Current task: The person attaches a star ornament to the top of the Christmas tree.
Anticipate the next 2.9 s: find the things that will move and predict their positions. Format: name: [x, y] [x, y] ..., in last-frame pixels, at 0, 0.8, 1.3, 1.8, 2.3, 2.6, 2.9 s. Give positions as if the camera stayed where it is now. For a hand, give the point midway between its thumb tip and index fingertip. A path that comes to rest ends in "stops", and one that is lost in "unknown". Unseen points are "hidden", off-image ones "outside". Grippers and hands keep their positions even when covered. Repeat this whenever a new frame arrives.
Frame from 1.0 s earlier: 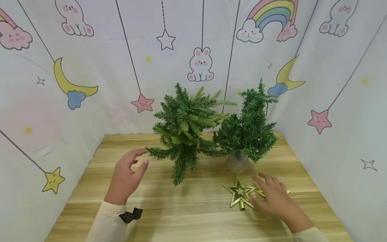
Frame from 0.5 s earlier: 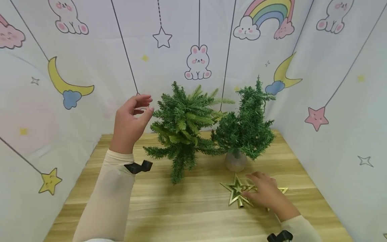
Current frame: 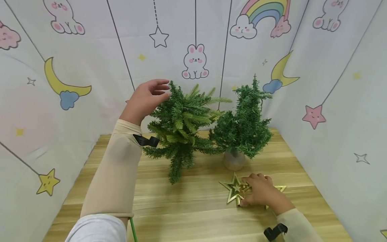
gold star tree topper: [236, 188] [236, 186] [235, 183] [235, 172] [248, 116] [239, 76] [211, 57]
left hand: [168, 88] [174, 94] stops
right hand: [236, 189] [237, 192] [239, 182] [243, 171] [259, 121] [249, 83] [225, 64]

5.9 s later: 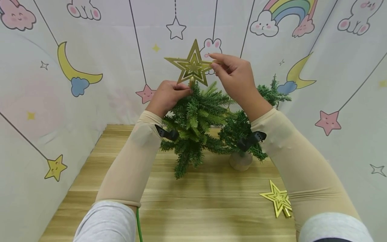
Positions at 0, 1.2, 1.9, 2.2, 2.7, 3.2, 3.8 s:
gold star tree topper: [279, 198] [279, 198] [279, 198] [283, 196] [283, 195] [286, 195] [294, 186]
left hand: [191, 92] [175, 85] [242, 130] [261, 118] [268, 94] [271, 86] [272, 89]
right hand: [207, 61] [273, 77] [284, 175] [280, 191] [280, 190] [284, 189] [289, 184]

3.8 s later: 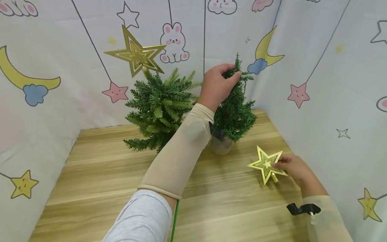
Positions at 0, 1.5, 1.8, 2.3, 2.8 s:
gold star tree topper: [267, 165] [244, 26] [244, 23] [241, 39] [242, 38]
right hand: [267, 162] [251, 27] [250, 25] [244, 43] [243, 44]

